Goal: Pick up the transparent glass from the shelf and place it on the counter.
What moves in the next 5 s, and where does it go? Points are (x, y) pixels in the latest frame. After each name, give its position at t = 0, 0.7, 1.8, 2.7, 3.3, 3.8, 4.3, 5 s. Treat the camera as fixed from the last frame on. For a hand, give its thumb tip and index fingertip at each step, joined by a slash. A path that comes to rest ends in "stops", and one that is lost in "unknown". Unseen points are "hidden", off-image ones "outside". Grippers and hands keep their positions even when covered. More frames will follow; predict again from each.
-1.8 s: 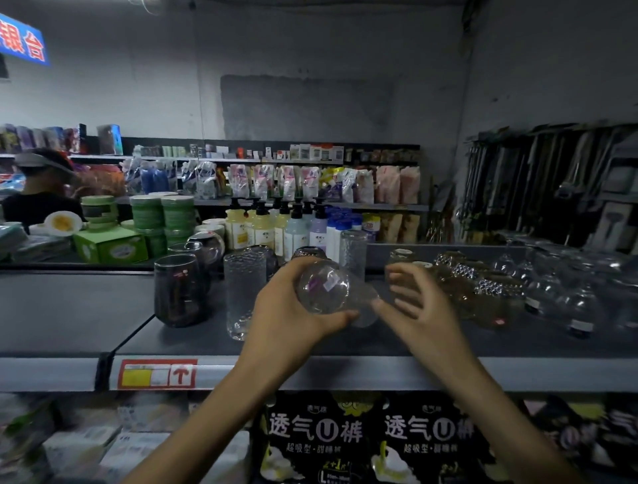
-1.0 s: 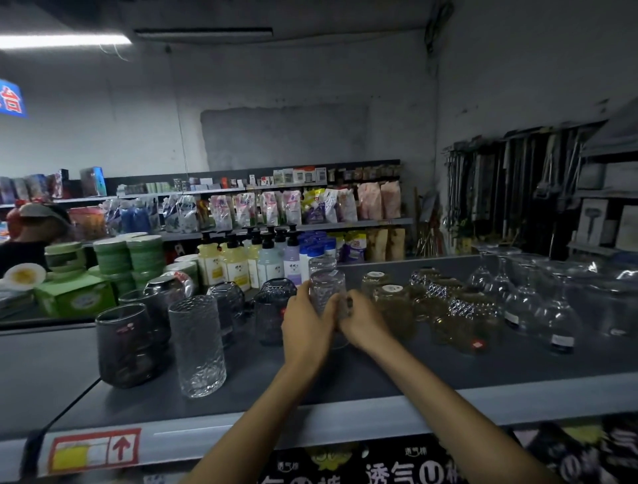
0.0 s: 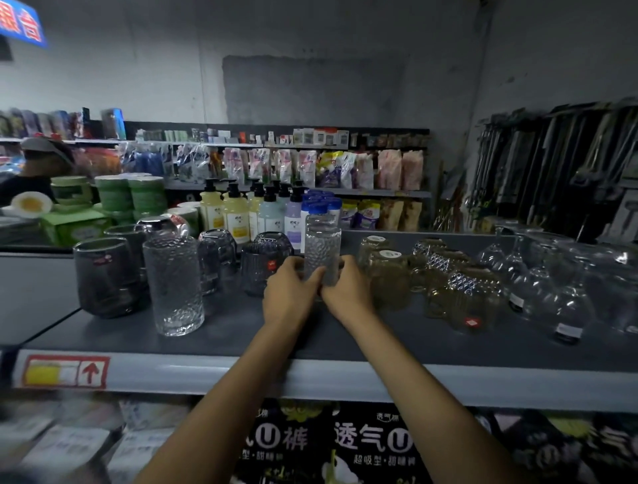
left hand: (323, 266)/(306, 261) (321, 267)/(306, 257) (314, 270)/(303, 263) (322, 278)/(303, 265) (321, 282)/(305, 265) (329, 281)/(307, 267) stops
right hand: (317, 278)/(333, 265) (315, 278)/(328, 261) (336, 277)/(338, 262) (302, 221)/(322, 212) (302, 224)/(328, 214) (331, 197)/(336, 200) (343, 228)/(336, 222) (324, 241)/(333, 221)

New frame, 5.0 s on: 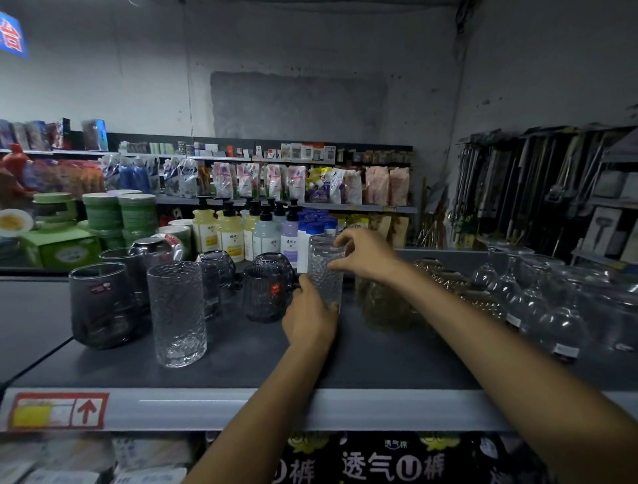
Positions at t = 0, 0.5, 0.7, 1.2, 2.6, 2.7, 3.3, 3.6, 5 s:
tall clear textured glass: (177, 313) (177, 313) (177, 313) (181, 313) (341, 319) (336, 319) (333, 313) (332, 304) (329, 295)
left hand: (332, 302)/(308, 280) (332, 305)/(307, 287) (331, 312)/(308, 298) (176, 292)/(163, 251) (338, 380)/(320, 322) (342, 365)/(317, 315) (343, 342)/(314, 312) (338, 330)/(314, 300) (327, 314)/(306, 300)
right hand: (327, 265)/(334, 244) (325, 266)/(331, 244) (329, 258)/(332, 229) (186, 349)/(213, 297) (340, 331)/(368, 277) (331, 326)/(362, 273) (331, 319)/(347, 292) (329, 310)/(350, 296) (341, 311)/(347, 292)

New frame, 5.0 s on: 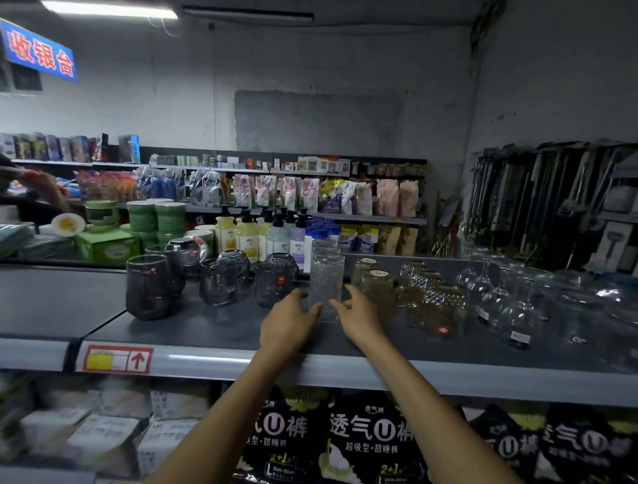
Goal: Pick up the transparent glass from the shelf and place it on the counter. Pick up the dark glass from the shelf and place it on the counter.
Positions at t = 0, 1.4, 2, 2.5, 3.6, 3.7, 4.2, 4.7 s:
left hand: (321, 301)/(306, 291) (335, 295)/(314, 274) (271, 283)/(265, 264) (280, 282)/(277, 274) (245, 309)/(239, 292) (247, 308)/(240, 286) (250, 308)/(243, 289) (261, 287)/(257, 278)
right hand: (333, 299)/(340, 286) (326, 315)/(332, 298) (288, 301)/(285, 284) (274, 303)/(278, 277) (241, 293)/(273, 265) (246, 306)/(278, 269) (250, 305)/(282, 273) (272, 287)/(284, 281)

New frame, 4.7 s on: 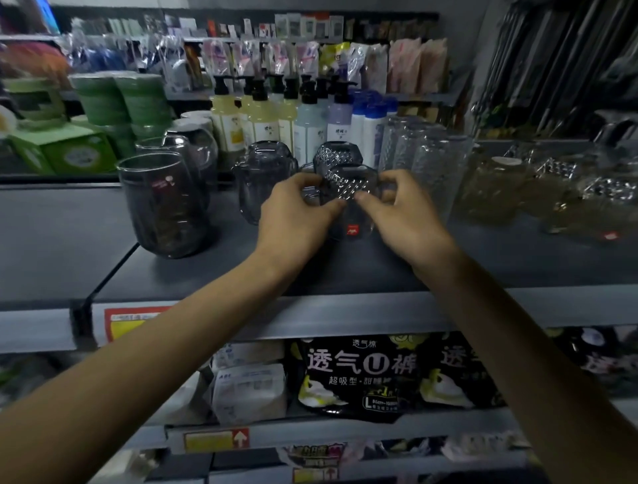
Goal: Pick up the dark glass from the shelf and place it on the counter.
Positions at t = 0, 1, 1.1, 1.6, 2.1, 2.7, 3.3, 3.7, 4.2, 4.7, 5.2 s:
dark studded glass mug: (350, 202) (347, 180) (347, 179) (348, 181) (348, 178) (348, 182) (337, 184) (343, 188) stops
left hand: (355, 196)/(329, 182) (338, 187)/(322, 175) (338, 186)/(323, 174) (335, 186)/(319, 173) (334, 189)/(318, 177) (333, 193)/(321, 186) (319, 195)/(318, 177) (277, 185)/(259, 159) (274, 185)/(262, 176) (268, 190)/(263, 182) (265, 185)/(255, 181)
right hand: (355, 193)/(367, 183) (357, 180)/(368, 171) (357, 180)/(367, 171) (356, 184)/(366, 165) (355, 183)/(368, 163) (351, 188)/(365, 170) (354, 190)/(368, 172) (356, 192)/(369, 175) (342, 191)/(362, 154) (338, 195)/(360, 158) (341, 197)/(367, 164)

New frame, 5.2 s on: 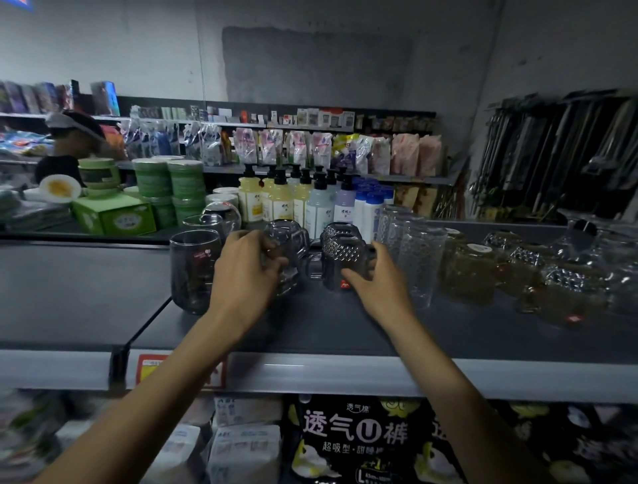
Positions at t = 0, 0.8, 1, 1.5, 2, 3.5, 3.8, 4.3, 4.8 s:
dark studded glass mug: (344, 263) (320, 254) stops
smooth smoky glass mug: (278, 261) (287, 260) (289, 269) (283, 276) (278, 277) (276, 272) (275, 268) (282, 260) (280, 259)
left hand: (281, 258)/(274, 255) (270, 279)/(254, 260) (264, 291)/(244, 253) (264, 300)/(234, 265) (275, 301)/(250, 271) (294, 280)/(247, 254) (290, 276)/(253, 260) (299, 268)/(260, 260) (289, 272)/(261, 264)
right hand: (343, 270)/(365, 244) (293, 262)/(309, 239) (289, 287)/(315, 242) (262, 286)/(293, 239) (270, 255)/(287, 238) (277, 226)/(282, 211) (281, 226)/(279, 214) (290, 233)/(288, 223) (284, 218)/(284, 227)

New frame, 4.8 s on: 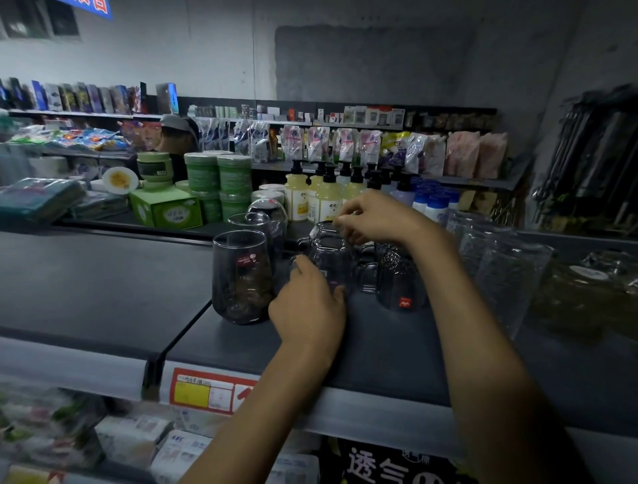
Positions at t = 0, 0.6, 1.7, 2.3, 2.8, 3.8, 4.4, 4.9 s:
dark smoky rounded tumbler: (242, 276) (242, 276) (242, 276) (242, 276) (242, 276) (158, 253) (138, 260) (59, 263)
dark smoky rounded tumbler: (251, 240) (251, 240) (251, 240) (251, 240) (251, 240) (227, 240) (169, 269) (148, 275)
left hand: (340, 282)/(309, 271) (338, 284)/(308, 270) (342, 279)/(309, 270) (342, 279)/(308, 269) (338, 293)/(324, 273) (180, 255)/(161, 242) (161, 257)/(141, 229) (133, 293)/(160, 216)
right hand: (338, 220)/(336, 229) (321, 246)/(328, 241) (333, 230)/(335, 216) (340, 219)/(332, 211) (303, 207)/(293, 196) (228, 236)/(248, 230) (187, 255)/(209, 258) (175, 254)/(200, 238)

